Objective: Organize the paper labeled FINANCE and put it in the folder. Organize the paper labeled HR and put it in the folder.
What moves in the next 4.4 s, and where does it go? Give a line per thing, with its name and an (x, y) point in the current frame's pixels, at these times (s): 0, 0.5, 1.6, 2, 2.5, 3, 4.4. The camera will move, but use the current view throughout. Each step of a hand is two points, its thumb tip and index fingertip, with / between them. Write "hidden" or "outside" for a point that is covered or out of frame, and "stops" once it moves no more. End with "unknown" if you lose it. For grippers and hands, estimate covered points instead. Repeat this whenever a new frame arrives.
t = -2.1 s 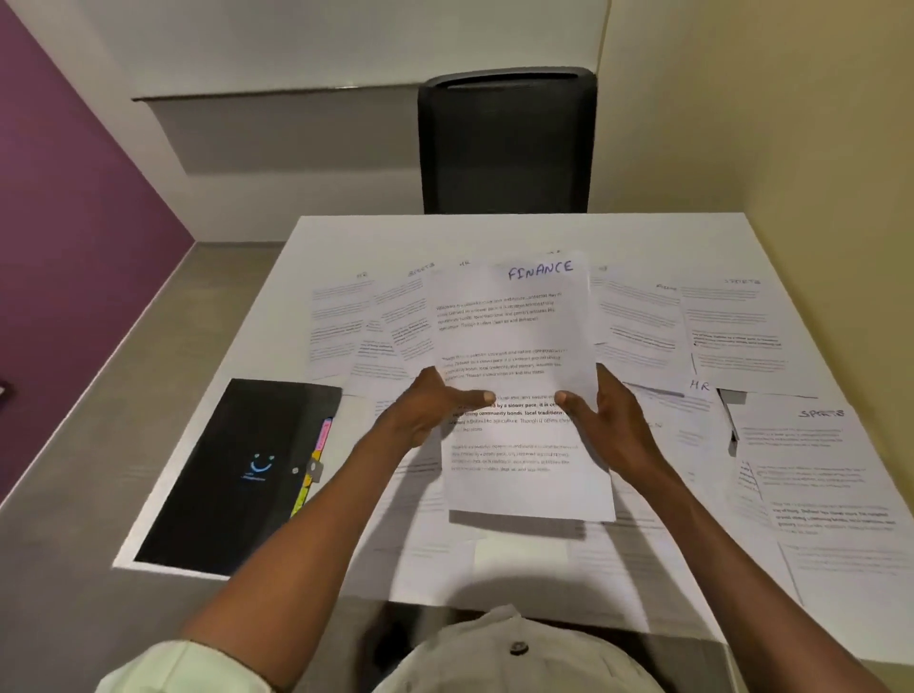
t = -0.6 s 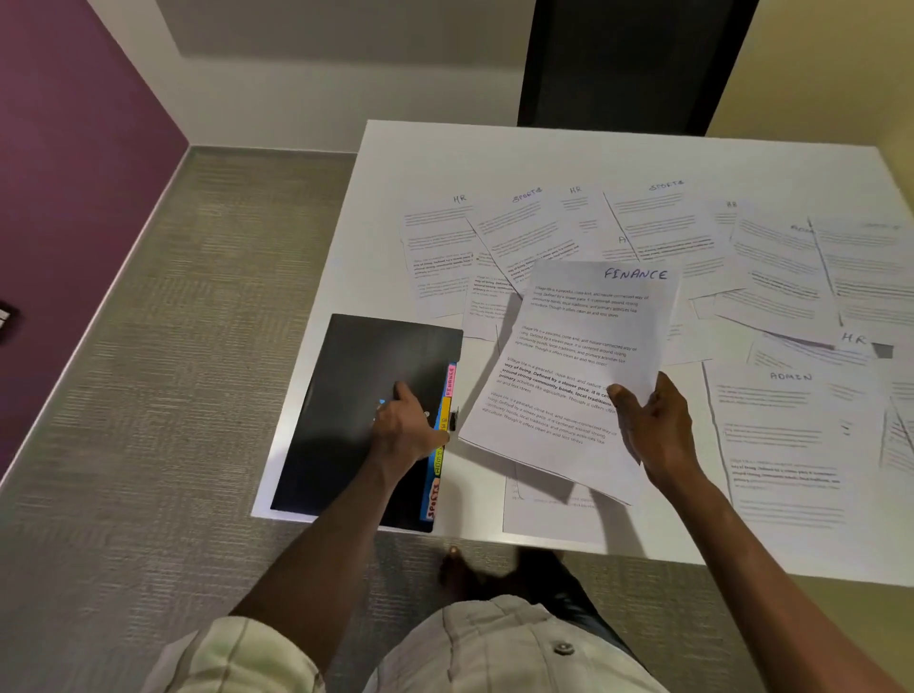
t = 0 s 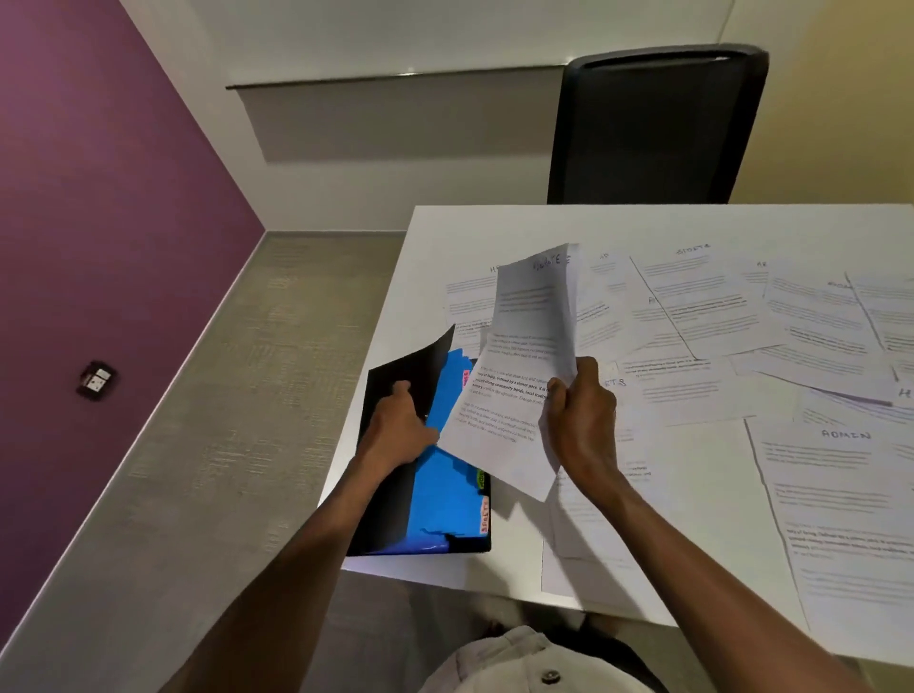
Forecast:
FINANCE papers: (517, 374) (467, 408) (437, 414) (430, 444) hidden hidden hidden
black expanding folder: (421, 457) (424, 465) (444, 455) (423, 455) (400, 464) (412, 460) (532, 441)
SPORTS sheet: (607, 500) (607, 500) (607, 500) (607, 500) (607, 500) (607, 500) (804, 433)
left hand: (436, 434)/(403, 381) (440, 420)/(406, 367) (423, 415)/(395, 366) (424, 421)/(398, 370) (462, 464)/(448, 417) (473, 452)/(471, 454) (603, 493)/(589, 491)
right hand: (564, 377)/(567, 374) (499, 394)/(506, 360) (434, 420)/(451, 402) (427, 447)/(453, 404) (561, 449)/(563, 453) (625, 478)/(626, 487) (673, 490)/(684, 487)

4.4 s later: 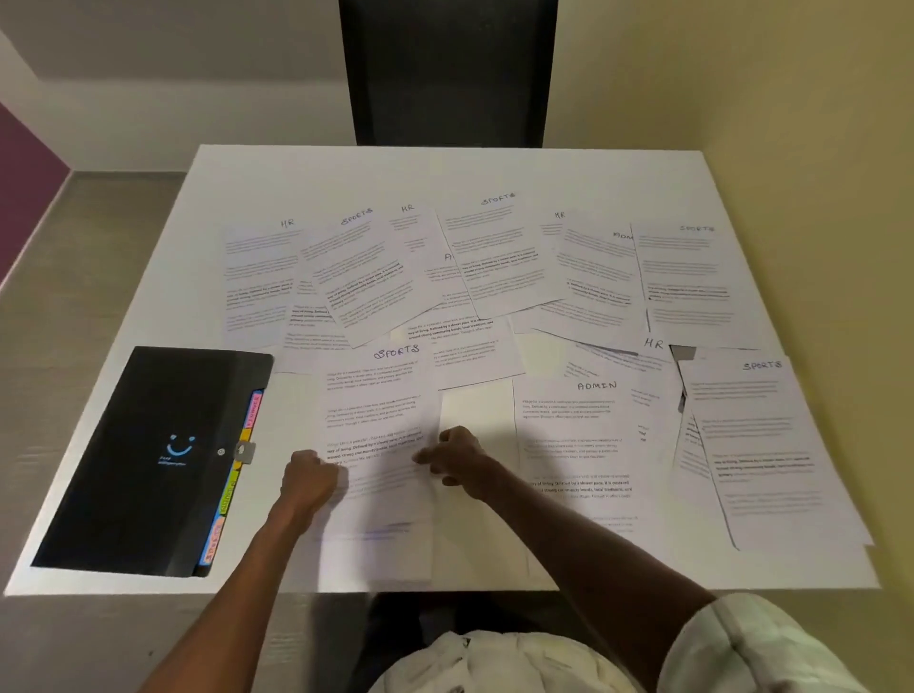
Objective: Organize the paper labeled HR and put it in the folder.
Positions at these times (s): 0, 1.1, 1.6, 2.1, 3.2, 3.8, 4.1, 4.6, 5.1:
SPORTS sheet: (380, 440) (377, 403) (454, 345) (433, 398) (467, 494) stops
HR sheet: hidden hidden (347, 421) (247, 356) (492, 384) (509, 371) (510, 360) (500, 351) (462, 335)
HR sheet: (636, 383) (636, 383) (636, 383) (636, 383) (636, 383) (637, 389) (649, 365) (757, 324) (614, 316)
left hand: (345, 476)/(333, 475) (328, 427)/(344, 424) (317, 425)/(315, 412) (236, 383)/(233, 371) (457, 371)/(455, 367) (484, 360)/(477, 348) (484, 345)/(475, 328) (468, 338)/(463, 318) (478, 329)/(482, 313)
right hand: (412, 464)/(430, 458) (425, 410)/(415, 412) (492, 372)/(503, 369) (469, 417)/(479, 409) (626, 411)/(625, 401) (685, 401)/(683, 404) (706, 381)/(700, 378) (837, 326)/(832, 326) (738, 274)/(742, 269)

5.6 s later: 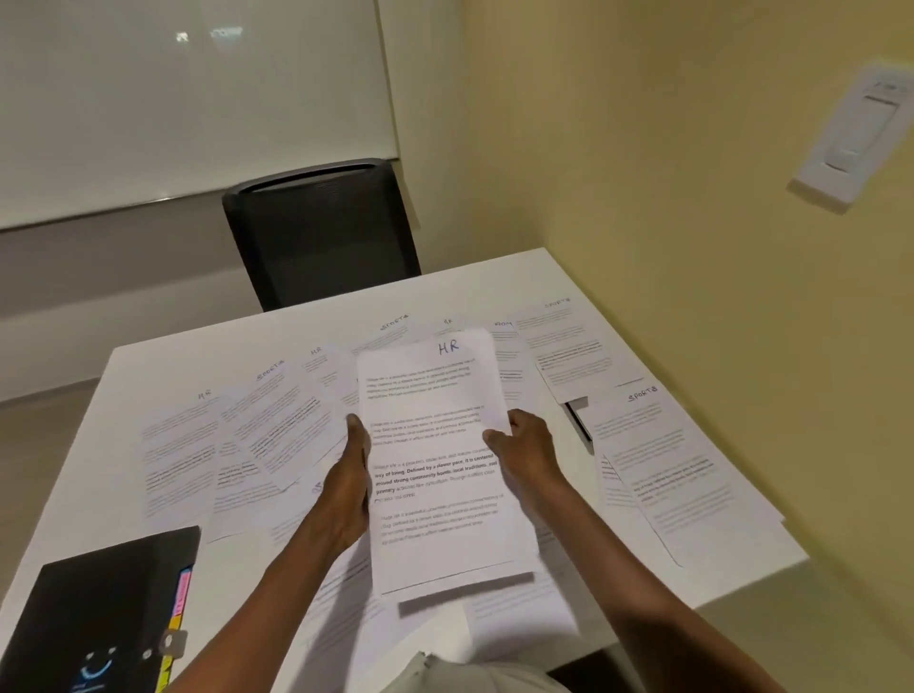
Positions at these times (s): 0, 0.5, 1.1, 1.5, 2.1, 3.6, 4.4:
HR sheet: (440, 469) (453, 454) (430, 425) (423, 419) (421, 419) (380, 463) (325, 451)
HR sheet: hidden hidden hidden (613, 477) (611, 418) (501, 519) (533, 453)
SPORTS sheet: (674, 464) (674, 464) (674, 464) (674, 464) (649, 475) (658, 482) (658, 482)
left hand: (369, 414)/(402, 427) (433, 471)/(412, 452) (410, 442)/(396, 433) (403, 433)/(386, 427) (401, 417)/(389, 416) (351, 454)/(344, 453) (302, 455)/(294, 447)
right hand: (483, 436)/(486, 425) (502, 454)/(508, 440) (555, 477)/(561, 459) (614, 529)/(626, 526) (610, 430)/(612, 436) (534, 525)/(561, 500) (601, 456)/(599, 460)

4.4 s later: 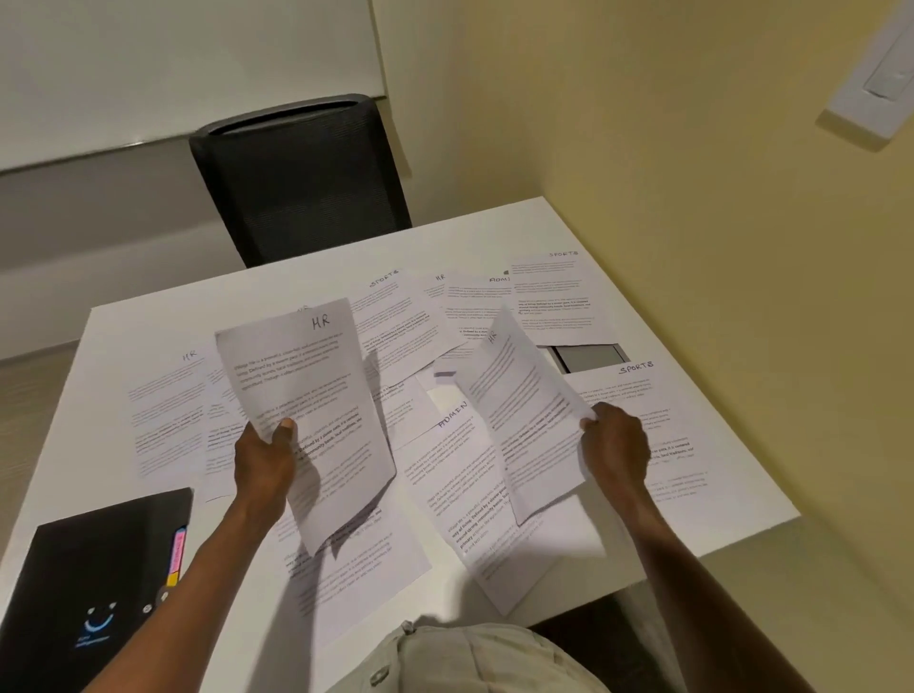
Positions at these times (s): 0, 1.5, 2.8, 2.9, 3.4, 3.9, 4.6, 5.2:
HR sheet: (310, 414) (423, 363) (342, 423) (317, 431) (155, 459) (168, 441) (196, 411) (175, 404)
HR sheet: (526, 414) (423, 363) hidden hidden hidden hidden hidden hidden
HR sheet: (304, 327) (304, 327) (304, 327) (304, 327) (304, 327) (304, 327) (298, 333) (275, 301)
SPORTS sheet: (400, 321) (400, 321) (400, 321) (400, 321) (400, 321) (398, 324) (426, 307) (426, 307)
left hand: (285, 419)/(278, 411) (395, 378)/(380, 361) (320, 432)/(320, 425) (289, 441)/(288, 431) (114, 479)/(123, 472) (139, 445)/(141, 436) (167, 417)/(165, 405) (145, 410)/(146, 403)
right hand: (595, 417)/(593, 421) (460, 359)/(476, 336) (394, 438)/(396, 422) (365, 443)/(366, 429) (301, 399)/(300, 409) (324, 336)/(332, 326) (319, 339)/(333, 321) (298, 297)/(313, 294)

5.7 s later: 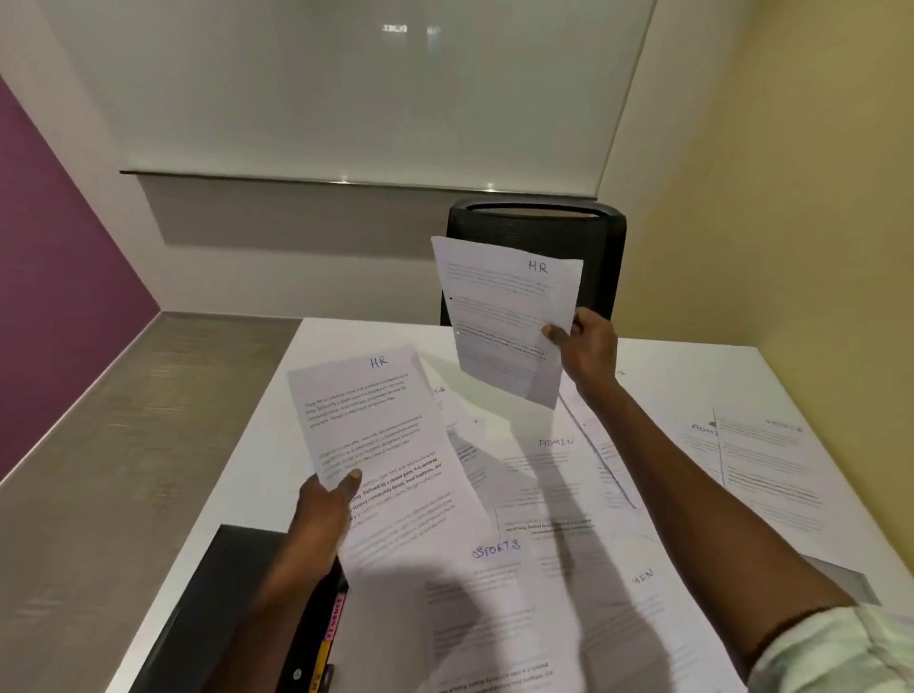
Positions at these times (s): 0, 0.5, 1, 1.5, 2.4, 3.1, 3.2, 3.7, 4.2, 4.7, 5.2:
HR sheet: (386, 457) (405, 461) (563, 541) (612, 502) (517, 518) (296, 487) (288, 483) (282, 472) (266, 476) (231, 463) (268, 416)
HR sheet: (507, 321) (544, 404) (577, 533) hidden hidden hidden hidden hidden hidden hidden hidden
HR sheet: (355, 448) (355, 448) (355, 448) (355, 448) (355, 448) (355, 448) (355, 448) (364, 446) (349, 434) (350, 321) (409, 383)
SPORTS sheet: (444, 441) (444, 441) (444, 441) (444, 441) (444, 441) (425, 445) (427, 454) stops
left hand: (358, 473)/(359, 464) (401, 445)/(398, 429) (533, 491)/(536, 493) (587, 516)/(558, 487) (496, 529)/(487, 508) (266, 487)/(269, 477) (258, 484)/(260, 474) (255, 474)/(249, 460) (237, 476)/(236, 468) (203, 462)/(204, 459) (269, 411)/(277, 403)
right hand: (545, 324)/(556, 326) (607, 338)/(609, 337) (603, 474)/(616, 453) (664, 512)/(665, 490) (549, 547)/(557, 519) (388, 445)/(396, 452) (380, 424)/(389, 426) (364, 402)/(394, 385) (368, 387)/(377, 381) (386, 289)/(393, 292) (461, 272)/(467, 262)

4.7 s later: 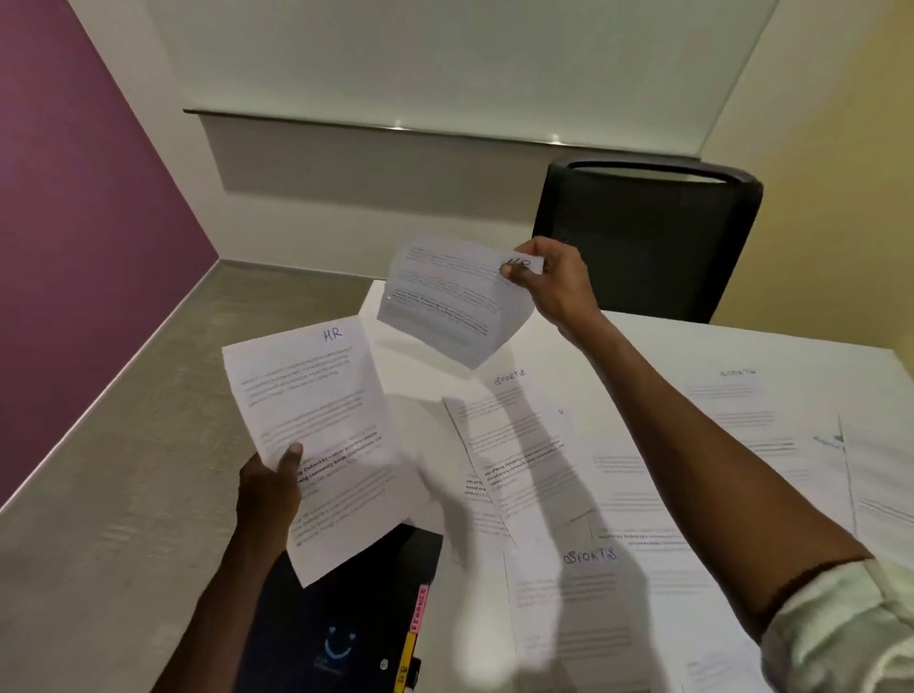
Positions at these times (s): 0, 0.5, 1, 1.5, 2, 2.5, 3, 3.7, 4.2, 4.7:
HR sheet: (323, 446) (383, 412) (699, 640) (815, 643) (797, 586) (773, 559) (746, 551) (631, 478) (636, 486) (657, 471)
HR sheet: (457, 300) (597, 409) (741, 621) (797, 624) hidden hidden hidden hidden hidden hidden
SPORTS sheet: (750, 421) (750, 421) (750, 421) (750, 421) (750, 421) (750, 421) (750, 421) (750, 421) (709, 446) (692, 439)
left hand: (296, 444)/(296, 439) (387, 408)/(391, 398) (666, 636)/(658, 595) (753, 552)/(715, 551) (777, 585)/(727, 541) (765, 588)/(729, 557) (726, 533)/(704, 521) (613, 479)/(599, 485) (638, 483)/(594, 507) (644, 468)/(625, 476)
right hand: (505, 266)/(512, 270) (707, 272)/(702, 255) (737, 436)/(758, 386) (876, 617)/(863, 590) (849, 602)/(850, 567) (805, 610)/(811, 584) (814, 560)/(821, 593) (702, 534)/(695, 501) (759, 496)/(817, 494) (763, 479)/(779, 472)

